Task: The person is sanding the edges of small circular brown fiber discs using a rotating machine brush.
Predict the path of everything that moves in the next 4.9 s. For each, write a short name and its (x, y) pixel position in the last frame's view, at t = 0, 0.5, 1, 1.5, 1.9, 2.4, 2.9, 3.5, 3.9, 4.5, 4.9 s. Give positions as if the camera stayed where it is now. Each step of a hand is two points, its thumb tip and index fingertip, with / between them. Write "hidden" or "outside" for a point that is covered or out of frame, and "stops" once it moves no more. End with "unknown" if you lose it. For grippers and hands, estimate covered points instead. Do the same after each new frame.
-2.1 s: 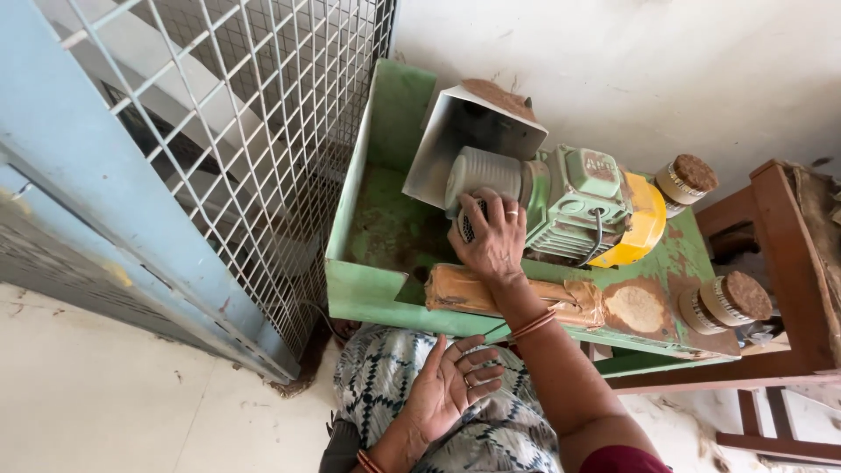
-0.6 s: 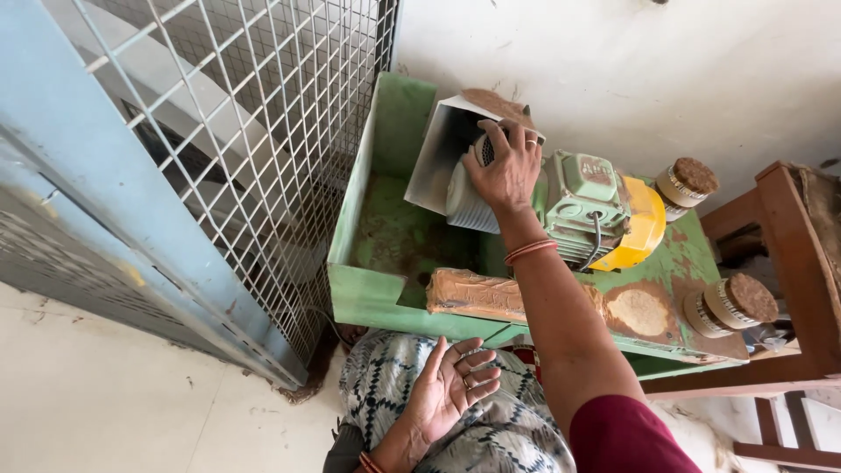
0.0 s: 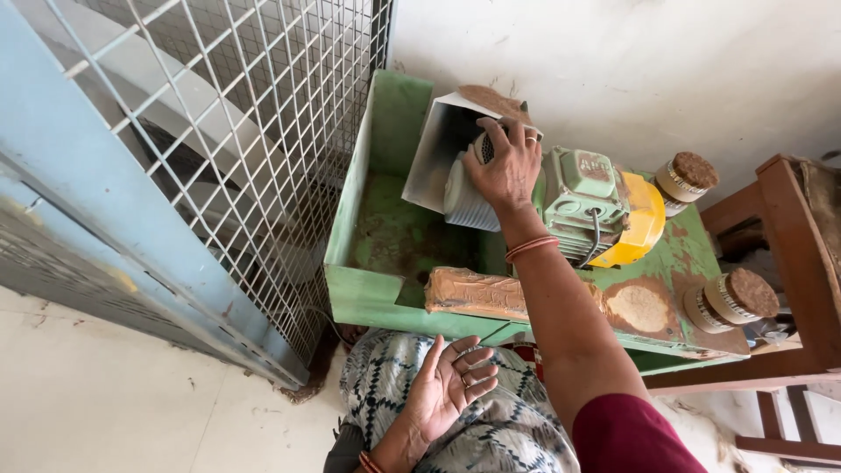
brown fiber disc in white perforated cup: (491, 146) (487, 189) (470, 222) (504, 195) (486, 157) (472, 210) (487, 221) (485, 202) (491, 174) (489, 155) (495, 203)
right hand: (472, 154)/(482, 124) (467, 190)/(476, 162) (453, 219)/(458, 190) (484, 196)/(494, 166) (466, 161)/(475, 130) (455, 207)/(460, 176) (472, 218)/(477, 187) (468, 201)/(473, 171) (474, 183)/(476, 151) (469, 162)/(476, 126) (474, 203)/(481, 169)

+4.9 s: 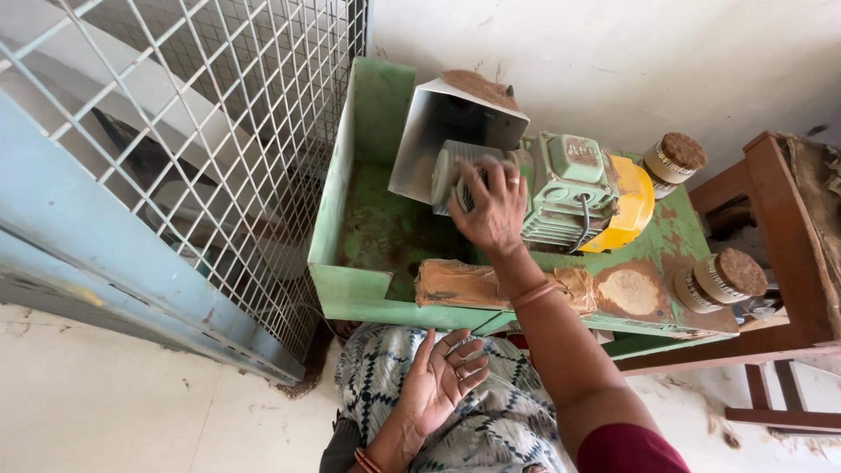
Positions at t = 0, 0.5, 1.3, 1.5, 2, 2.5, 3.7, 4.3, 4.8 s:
brown fiber disc in white perforated cup: (474, 191) (462, 193) (480, 179) (479, 140) (464, 179) (462, 214) (475, 372) (666, 281) (657, 281)
left hand: (428, 332)/(465, 335) (429, 332)/(467, 334) (431, 332)/(469, 335) (430, 331)/(468, 335) (429, 334)/(466, 336) (433, 334)/(470, 338) (440, 346)/(475, 345) (462, 343)/(516, 340) (464, 345)/(516, 345)
right hand: (453, 191)/(458, 157) (444, 197)/(449, 161) (458, 181)/(464, 146) (460, 146)/(468, 110) (443, 180)/(447, 149) (449, 208)/(450, 179) (482, 384)/(478, 337) (643, 276)/(672, 247) (633, 293)/(664, 253)

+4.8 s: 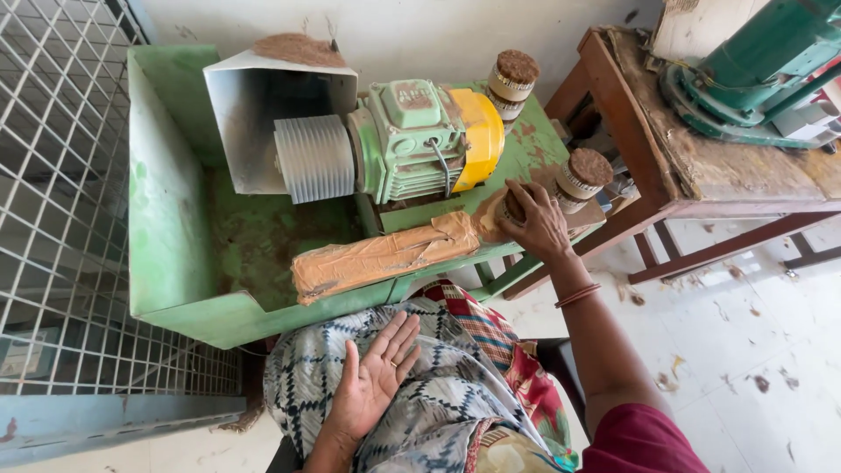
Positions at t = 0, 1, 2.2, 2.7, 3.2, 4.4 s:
brown fiber disc in white perforated cup: (520, 205) (569, 187) (565, 199) stops
brown fiber disc in white perforated cup: (514, 74) (514, 74) (513, 149) (282, 127) (292, 167) (294, 186)
left hand: (346, 340)/(404, 316) (344, 337)/(402, 316) (326, 339)/(389, 315) (314, 360)/(376, 331) (319, 361)/(383, 334) (327, 353)/(356, 345)
right hand: (501, 224)/(515, 177) (541, 209)/(562, 164) (548, 130)/(517, 111) (257, 148)/(250, 111) (266, 181)/(258, 151) (268, 192)/(258, 160)

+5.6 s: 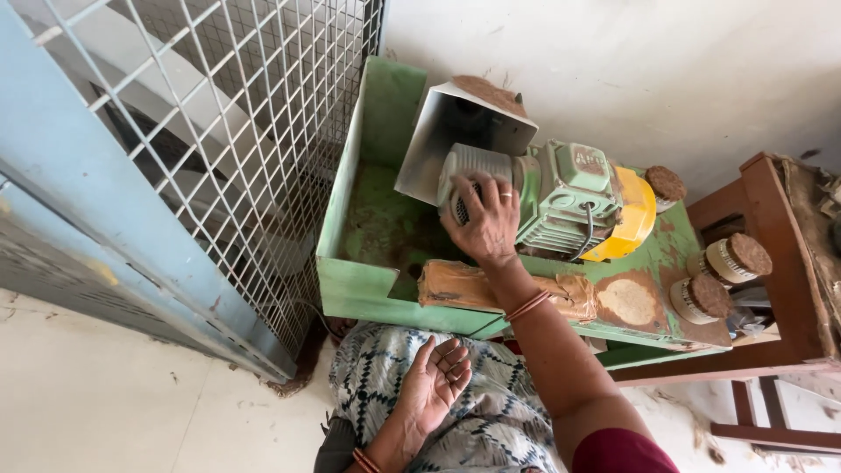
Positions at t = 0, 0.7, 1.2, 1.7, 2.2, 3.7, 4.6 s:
brown fiber disc in white perforated cup: (467, 208) (475, 188) (460, 203) (495, 179) (482, 152) (468, 211) (487, 163)
right hand: (449, 200)/(456, 171) (456, 185)/(465, 157) (444, 202)/(449, 170) (475, 180)/(486, 150) (462, 163)/(469, 130) (450, 214)/(455, 182) (463, 167)/(471, 133)

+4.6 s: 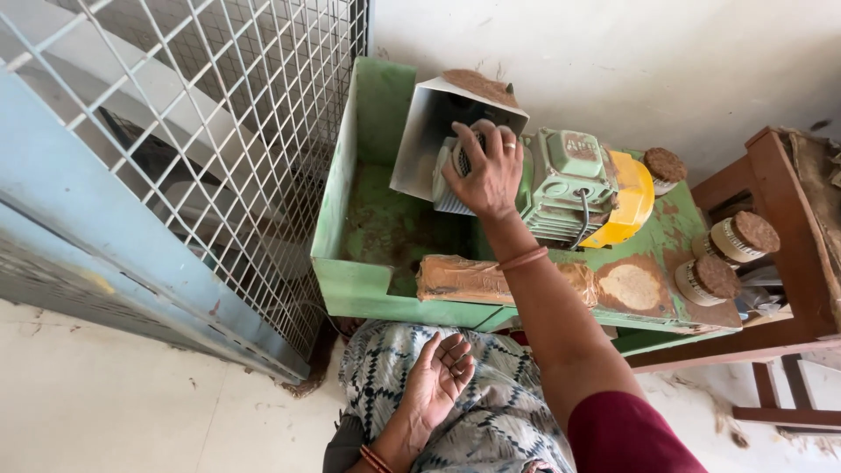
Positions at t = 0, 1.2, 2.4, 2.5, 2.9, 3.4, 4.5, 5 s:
brown fiber disc in white perforated cup: (470, 156) (471, 169) (458, 200) (468, 170) (465, 195) (443, 366) (647, 278) (645, 271)
left hand: (435, 337)/(456, 340) (438, 337)/(460, 341) (441, 338)/(461, 340) (440, 338)/(461, 340) (440, 338)/(461, 341) (423, 330)/(454, 324) (471, 336)/(523, 338) (468, 334)/(519, 339)
right hand: (447, 162)/(452, 127) (449, 169)/(456, 137) (442, 204)/(440, 171) (448, 174)/(451, 142) (447, 202)/(450, 170) (470, 340)/(444, 324) (645, 276)/(685, 243) (639, 273)/(665, 243)

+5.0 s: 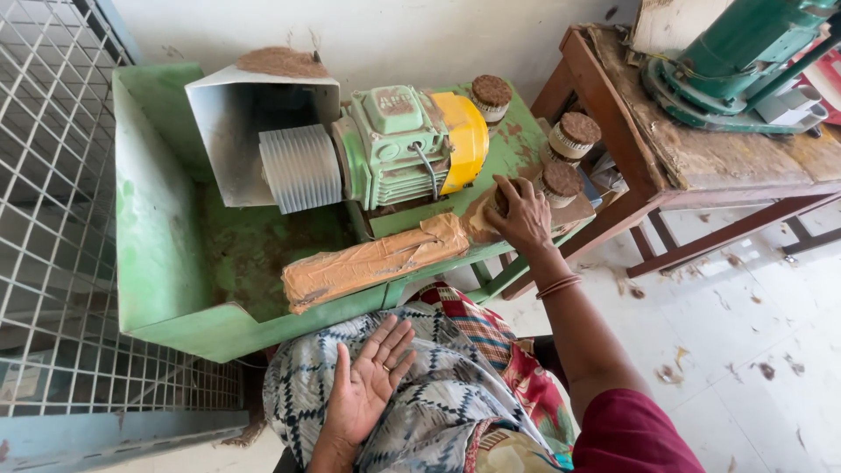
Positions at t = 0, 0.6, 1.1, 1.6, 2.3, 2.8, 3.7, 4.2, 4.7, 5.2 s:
brown fiber disc in white perforated cup: (506, 201) (509, 205) (509, 202) (574, 174) (585, 181) stops
brown fiber disc in white perforated cup: (490, 97) (490, 97) (490, 97) (490, 97) (503, 94) (541, 133) (277, 201) (277, 156) (271, 157) (287, 202)
left hand: (339, 342)/(396, 321) (340, 342)/(397, 322) (340, 341)/(397, 323) (337, 340)/(392, 322) (337, 335)/(384, 320) (336, 340)/(390, 321) (310, 366)/(363, 339) (326, 363)/(356, 350) (327, 364)/(352, 355) (327, 365)/(351, 357)
right hand: (490, 211)/(502, 174) (486, 219)/(496, 178) (490, 210)/(502, 181) (552, 172)/(577, 143) (490, 110)/(524, 88) (575, 132)/(548, 107) (258, 212)/(246, 178) (257, 172)/(249, 138) (251, 175)/(240, 140) (261, 207)/(250, 178)

